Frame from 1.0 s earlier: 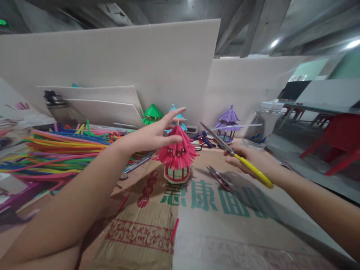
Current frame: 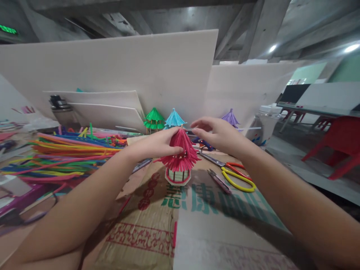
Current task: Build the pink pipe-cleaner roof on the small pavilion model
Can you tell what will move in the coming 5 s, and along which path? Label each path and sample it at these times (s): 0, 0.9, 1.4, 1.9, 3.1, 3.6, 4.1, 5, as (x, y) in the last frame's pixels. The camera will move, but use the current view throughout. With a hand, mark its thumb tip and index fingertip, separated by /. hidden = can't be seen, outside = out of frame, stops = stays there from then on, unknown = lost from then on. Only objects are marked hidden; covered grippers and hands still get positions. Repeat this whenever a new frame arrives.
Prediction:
scissors with yellow and red handles: (225, 168) (225, 168) (225, 168) (225, 168) (224, 164) (245, 149) (240, 173) (232, 168)
left hand: (185, 150)/(187, 137) (183, 127)/(182, 132) (185, 129)/(185, 132) (184, 126)/(181, 131) (184, 126)/(182, 133) (183, 128)/(184, 120) (189, 131)/(185, 127) (181, 152)/(191, 138)
right hand: (192, 132)/(190, 130) (184, 143)/(180, 138) (187, 149)/(182, 140) (207, 151)/(202, 144) (230, 170)/(223, 159) (255, 158)/(232, 152) (250, 182)/(236, 170) (234, 180)/(225, 177)

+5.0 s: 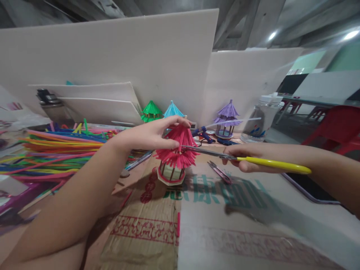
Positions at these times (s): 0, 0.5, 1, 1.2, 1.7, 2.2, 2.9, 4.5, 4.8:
scissors with yellow and red handles: (235, 158) (238, 158) (232, 158) (229, 158) (225, 157) (225, 156) (224, 155) hidden (241, 148)
left hand: (182, 145)/(191, 130) (183, 153)/(196, 130) (181, 153)/(196, 130) (180, 152)/(196, 130) (180, 151)/(198, 132) (181, 152)/(199, 132) (184, 153)/(199, 131) (187, 152)/(201, 129) (184, 153)/(197, 125)
right hand: (236, 171)/(226, 167) (240, 168)/(229, 168) (239, 169)/(223, 167) (235, 170)/(221, 166) (232, 171)/(218, 167) (226, 171)/(216, 166) (224, 167)/(213, 165) unknown

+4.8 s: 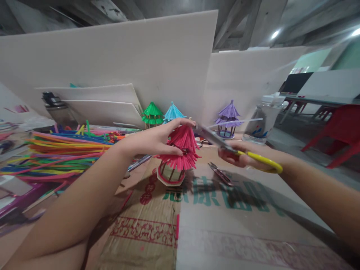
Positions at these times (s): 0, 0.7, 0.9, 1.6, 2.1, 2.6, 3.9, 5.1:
pink-roofed pavilion model: (177, 154) (181, 149) (181, 154) (186, 160) (184, 156) (185, 157) stops
scissors with yellow and red handles: (236, 151) (230, 162) (229, 164) (229, 164) (229, 164) (229, 164) hidden hidden
left hand: (183, 155)/(196, 127) (188, 120)/(186, 121) (188, 120)/(187, 121) (193, 123)/(188, 130) (190, 121)/(189, 128) (191, 120)/(188, 126) (192, 121)/(191, 127) (192, 122)/(189, 129)

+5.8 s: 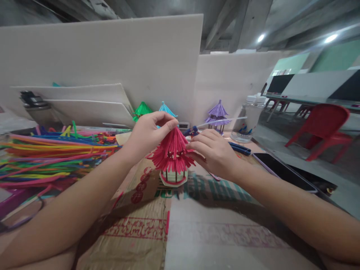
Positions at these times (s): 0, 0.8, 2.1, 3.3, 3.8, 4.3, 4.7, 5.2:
left hand: (179, 121)/(176, 126) (177, 121)/(173, 127) (177, 121)/(173, 127) (176, 119)/(168, 125) stops
right hand: (187, 154)/(187, 152) (185, 156)/(186, 151) (191, 147)/(188, 150) (193, 144)/(188, 143) (188, 152)/(186, 152) (189, 148)/(188, 146) (186, 155)/(186, 151) (187, 152)/(187, 148)

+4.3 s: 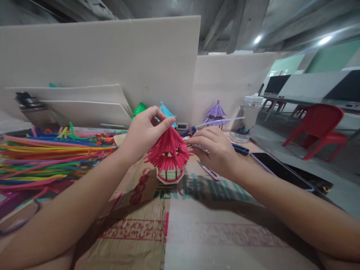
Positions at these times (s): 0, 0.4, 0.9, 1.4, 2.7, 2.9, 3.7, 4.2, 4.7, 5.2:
pink-roofed pavilion model: (170, 154) (172, 158) (173, 156) (172, 148) (171, 148) (171, 148) (171, 148) (171, 148) (171, 148) (172, 145)
small pink scrap strip: (166, 224) (166, 224) (166, 224) (166, 224) (129, 256) (123, 261) (115, 220) (113, 205) (116, 203) (116, 203)
left hand: (175, 119)/(165, 125) (177, 120)/(167, 128) (177, 120)/(168, 127) (175, 116)/(172, 119) (147, 143)/(148, 148) (145, 141)/(146, 146) (146, 159)/(147, 159) (147, 157)/(150, 157) (127, 177)/(128, 184) (173, 115)/(171, 117)
right hand: (187, 148)/(186, 146) (184, 155)/(184, 151) (186, 152)/(185, 148) (186, 157)/(181, 157) outside (122, 260)/(125, 260) (137, 192)/(136, 192) (114, 204)/(115, 202) (170, 202)/(165, 205) (174, 184)/(173, 187)

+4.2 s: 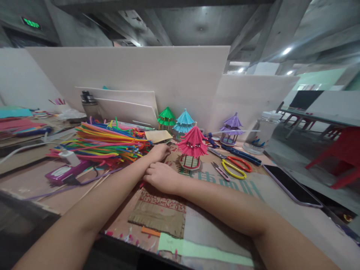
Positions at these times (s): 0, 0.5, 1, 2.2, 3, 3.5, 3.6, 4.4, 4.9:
pink-roofed pavilion model: (192, 149) (192, 149) (194, 145) (195, 155) (199, 157) (200, 157) (200, 157) (197, 155) (200, 154)
left hand: (169, 153)/(171, 153) (158, 164)/(157, 169) (200, 122)/(197, 123) (191, 131)/(191, 134) (200, 136)/(201, 138) (200, 138)/(200, 139) (199, 137)/(200, 139) (197, 136)/(199, 137) (199, 138)/(201, 138)
right hand: (147, 181)/(146, 180) (191, 186)/(186, 188) (193, 175)/(191, 178) (230, 157)/(226, 156) (229, 161)/(220, 152) (223, 165)/(215, 156) (223, 164)/(216, 154) (220, 166)/(214, 156) (218, 166)/(211, 157)

